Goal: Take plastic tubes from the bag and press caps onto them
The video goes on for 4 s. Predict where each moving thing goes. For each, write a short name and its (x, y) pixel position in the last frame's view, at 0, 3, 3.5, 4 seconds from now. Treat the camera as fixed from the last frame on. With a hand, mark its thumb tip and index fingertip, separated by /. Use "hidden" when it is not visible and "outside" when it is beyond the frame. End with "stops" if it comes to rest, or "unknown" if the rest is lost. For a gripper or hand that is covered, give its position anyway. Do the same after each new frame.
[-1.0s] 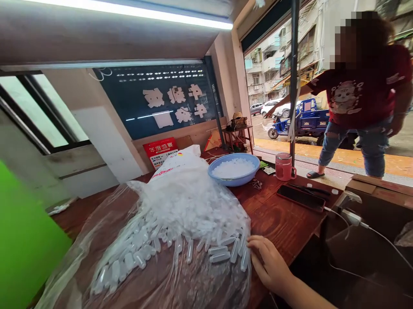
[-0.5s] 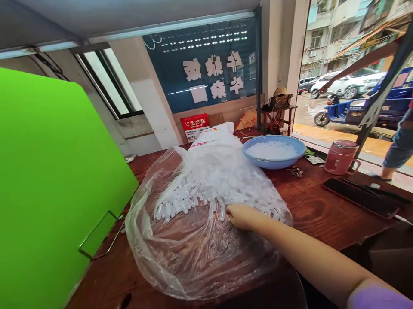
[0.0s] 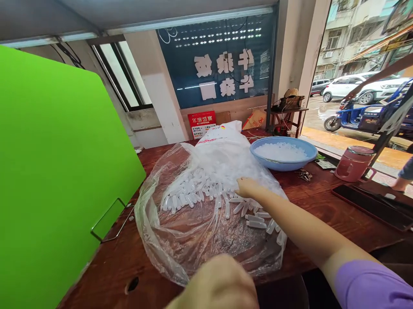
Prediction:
right hand: (235, 190)/(236, 184) (205, 199)/(205, 191) (203, 206)/(205, 199) (207, 202)/(212, 209)

